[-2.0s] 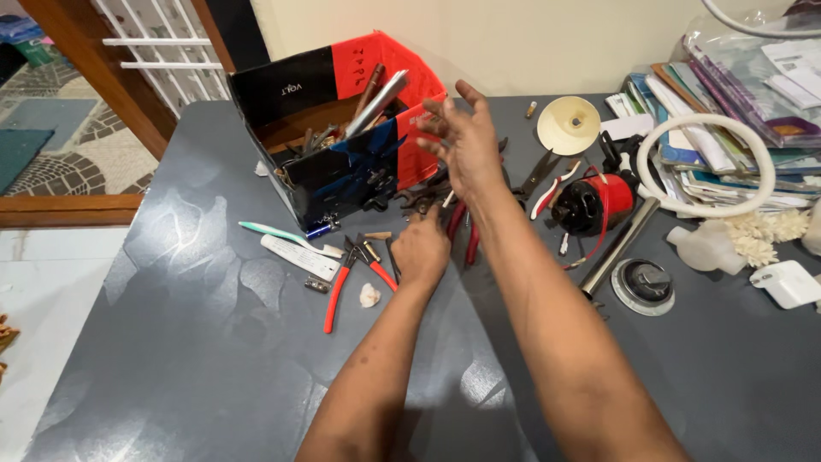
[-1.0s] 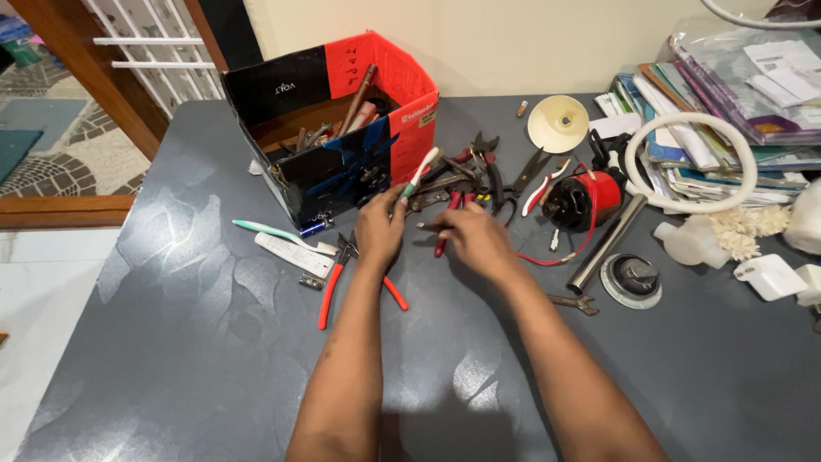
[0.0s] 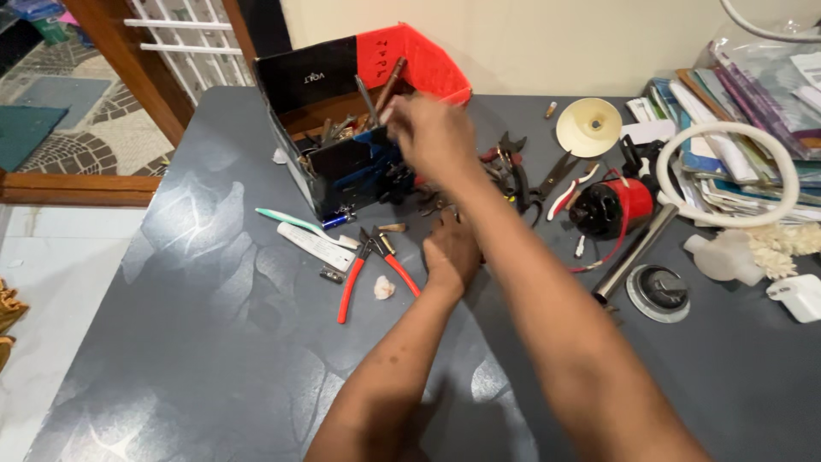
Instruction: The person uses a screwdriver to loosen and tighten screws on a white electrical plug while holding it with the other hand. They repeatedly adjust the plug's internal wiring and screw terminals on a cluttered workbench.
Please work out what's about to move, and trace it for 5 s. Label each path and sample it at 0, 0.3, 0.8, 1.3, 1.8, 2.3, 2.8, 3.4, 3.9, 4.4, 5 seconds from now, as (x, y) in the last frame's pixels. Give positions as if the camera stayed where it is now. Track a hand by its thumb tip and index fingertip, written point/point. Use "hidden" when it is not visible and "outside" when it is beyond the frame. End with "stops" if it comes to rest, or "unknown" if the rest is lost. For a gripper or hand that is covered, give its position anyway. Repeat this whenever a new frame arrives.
white toothbrush with green grip: (474, 195) (474, 195) (474, 195) (475, 194) (476, 192) (484, 200) (494, 208) (508, 207) (505, 204) (495, 204) (517, 207)
brass-tipped metal bit: (386, 243) (386, 243) (386, 243) (386, 243) (390, 241) (427, 186) (516, 199) (527, 201) (526, 196) (533, 191) (549, 193)
small brown peg: (391, 227) (389, 227) (393, 230) (422, 179) hidden hidden hidden hidden hidden hidden hidden
thin dark metal rod: (367, 99) (333, 112) hidden hidden hidden hidden hidden hidden hidden hidden hidden
left hand: (474, 237)/(460, 208) (470, 235)/(462, 204) (470, 233)/(465, 205) (472, 238)/(463, 212) (474, 231)/(464, 199) (470, 236)/(467, 210) (481, 220)/(485, 205) (489, 224)/(494, 207) (494, 219)/(497, 201) (487, 224)/(488, 204) (499, 226)/(507, 206)
right hand: (397, 125)/(394, 113) (401, 228)/(399, 219) (405, 229)/(405, 221) (448, 201)/(434, 190) (386, 231)/(402, 220) (427, 194)/(432, 180) (528, 197)/(525, 189) (528, 199)/(527, 196) (536, 197)/(541, 186) (538, 198)/(549, 190) (558, 193)/(544, 201)

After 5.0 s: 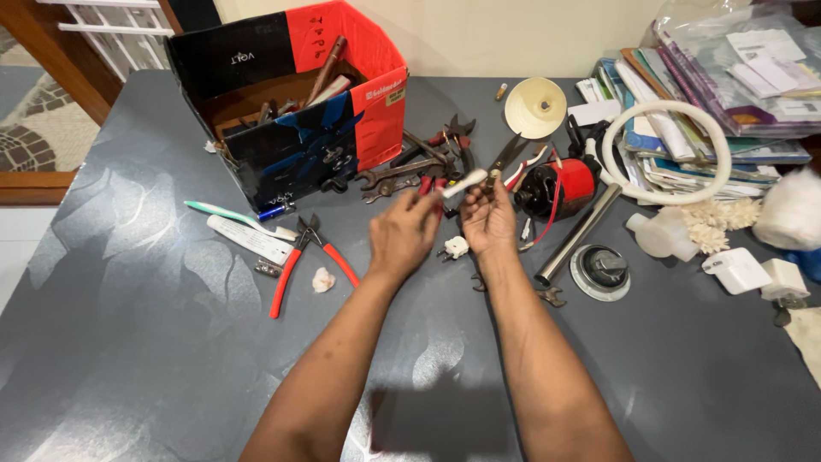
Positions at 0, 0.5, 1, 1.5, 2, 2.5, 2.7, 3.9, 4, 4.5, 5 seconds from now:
white toothbrush with green grip: (449, 191) (453, 196) (440, 184) (429, 188) (423, 189) (415, 188) (412, 188) hidden hidden (415, 192) (412, 190)
small shiny blue cylinder: (273, 212) (273, 212) (273, 212) (273, 212) (273, 212) (273, 212) (273, 212) (321, 158) (309, 98) hidden hidden
brass-tipped metal bit: (493, 177) (482, 178) (472, 178) (468, 173) (463, 168) (396, 183) (347, 139) hidden hidden hidden hidden
left hand: (433, 212)/(439, 191) (435, 213)/(441, 192) (423, 206)/(430, 186) (415, 199)/(418, 185) (410, 197)/(412, 186) (402, 207)/(403, 191) (400, 208)/(403, 192) (401, 218)/(399, 210) (398, 215)/(398, 201) (404, 219)/(402, 201) (403, 215)/(400, 208)
right hand: (499, 177)/(486, 185) (491, 177)/(480, 190) (481, 175)/(474, 196) (479, 176)/(470, 187) (474, 175)/(468, 184) (407, 179)/(412, 169) (357, 127)/(366, 117) (328, 168)/(334, 153) (308, 101)/(313, 85) (333, 184)/(324, 177) (330, 186)/(324, 183)

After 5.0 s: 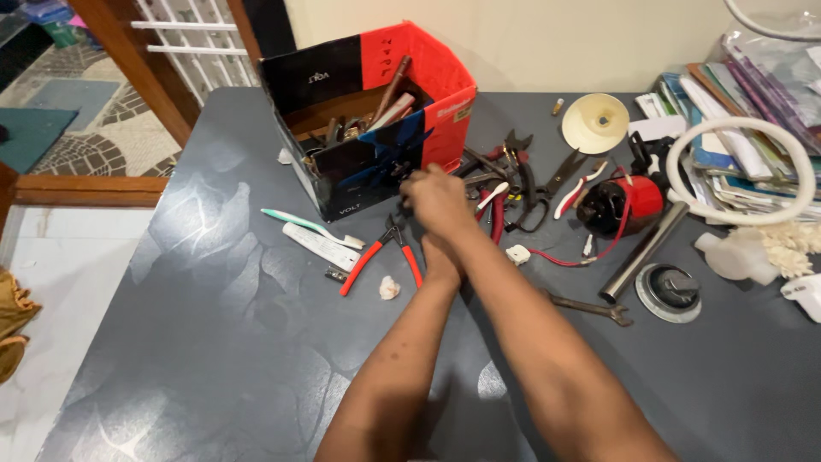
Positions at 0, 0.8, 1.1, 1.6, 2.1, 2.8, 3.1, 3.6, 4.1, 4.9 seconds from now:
white toothbrush with green grip: (484, 204) (517, 209) (494, 197) (511, 207) (502, 210) (518, 210) (518, 209) (498, 200) (487, 194) (461, 213)
small black plastic part: (405, 201) (531, 204) (526, 201) (523, 209) (526, 206) (530, 210) (532, 201) (519, 198) (514, 200) (520, 186)
left hand: (473, 228)/(470, 221) (501, 226)/(512, 206) (483, 216)/(491, 198) (494, 222)/(503, 203) (488, 224)/(496, 205) (496, 222)/(508, 203) (501, 224)/(514, 204) (489, 214)/(496, 198) (479, 213)/(484, 192) (460, 241)/(464, 216)
right hand: (415, 199)/(408, 195) (553, 196)/(546, 193) (556, 195)/(550, 196) (548, 197)/(542, 201) (549, 204)/(553, 188) (555, 197)/(550, 199) (556, 196)/(550, 198) (538, 201)/(545, 189) (528, 209)/(552, 191) (528, 192)/(539, 182)

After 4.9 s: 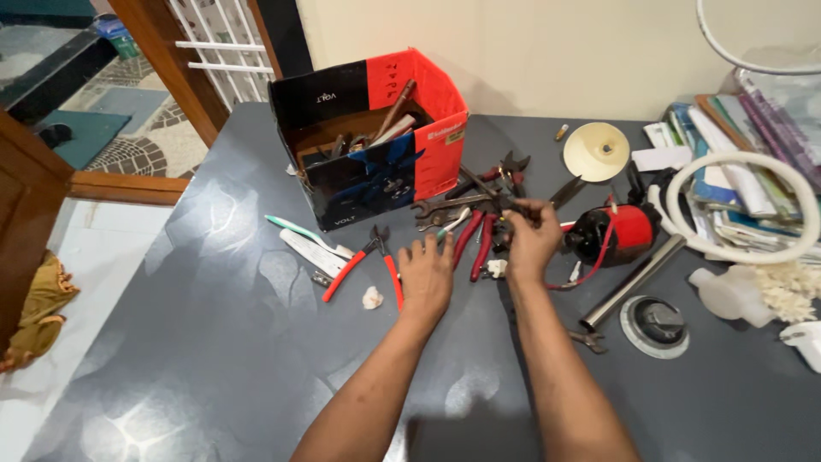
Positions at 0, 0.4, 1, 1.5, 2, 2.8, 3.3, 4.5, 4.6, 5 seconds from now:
white toothbrush with green grip: (444, 231) (430, 229) (432, 217) (442, 217) (434, 226) (453, 241) (487, 251) stops
orange-handled cutting pliers: (373, 255) (373, 255) (373, 255) (373, 255) (373, 255) (373, 255) (384, 265) (425, 264) (450, 254) (487, 234)
rusty open-end wrench: (452, 203) (452, 203) (452, 203) (452, 203) (470, 206) (571, 188) (482, 271) (495, 263) (496, 266) (477, 257)
small black plastic part: (511, 207) (399, 102) hidden hidden hidden hidden hidden hidden hidden hidden
left hand: (439, 258)/(445, 234) (436, 257)/(440, 235) (427, 255)/(428, 223) (429, 248)/(431, 233) (427, 250)/(428, 231) (426, 255)/(432, 238) (397, 255)/(372, 260) (440, 239)/(414, 227) (455, 235)/(431, 224) (447, 242)/(454, 219)
right hand: (508, 212)/(518, 204) (424, 104)/(430, 89) (494, 189)/(500, 179) (479, 205)/(478, 197) (488, 201)/(489, 192) (540, 208)/(542, 203) (484, 280)/(486, 271) (502, 268)/(514, 257) (504, 265)/(514, 258) (497, 257)/(487, 254)

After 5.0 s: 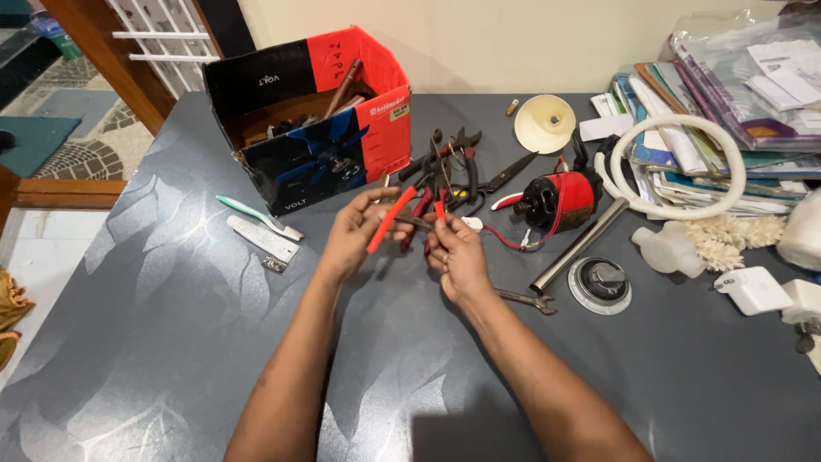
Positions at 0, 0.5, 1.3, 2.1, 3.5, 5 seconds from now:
orange-handled cutting pliers: (417, 195) (383, 208) (385, 218) (391, 218) (422, 234) (381, 215)
rusty open-end wrench: (416, 222) (437, 228) (441, 227) (438, 218) (442, 224) (433, 221)
left hand: (385, 209)/(393, 186) (385, 199)/(389, 189) (410, 216)/(395, 221) (403, 223)/(397, 223) (417, 219)/(428, 185) (416, 216)/(398, 226)
right hand: (439, 222)/(430, 220) (396, 250)/(390, 248) (462, 224)/(475, 229) (467, 219)/(475, 227) (462, 219)/(465, 223) (456, 222)/(462, 225)

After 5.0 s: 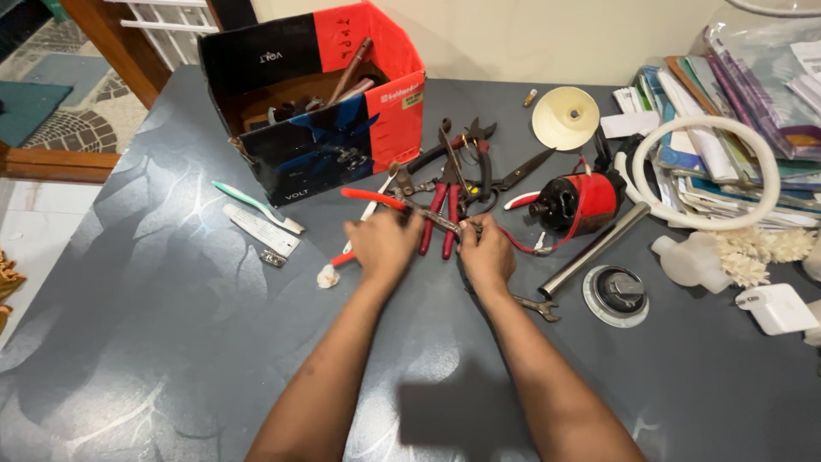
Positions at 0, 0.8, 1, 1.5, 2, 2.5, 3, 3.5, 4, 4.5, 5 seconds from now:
orange-handled cutting pliers: (385, 212) (404, 227) (371, 212) (396, 222) (372, 211) (371, 212) (381, 211) (391, 212) (410, 228) (396, 222) (402, 228)
left hand: (422, 214)/(401, 223) (431, 219)/(415, 225) (409, 205)/(394, 216) (427, 214)/(409, 220) (409, 204)/(391, 220) (404, 207)/(390, 221) (409, 207)/(394, 215) (427, 212)/(407, 225) (442, 222)/(421, 238) (434, 218)/(419, 225) (439, 225)/(421, 234)

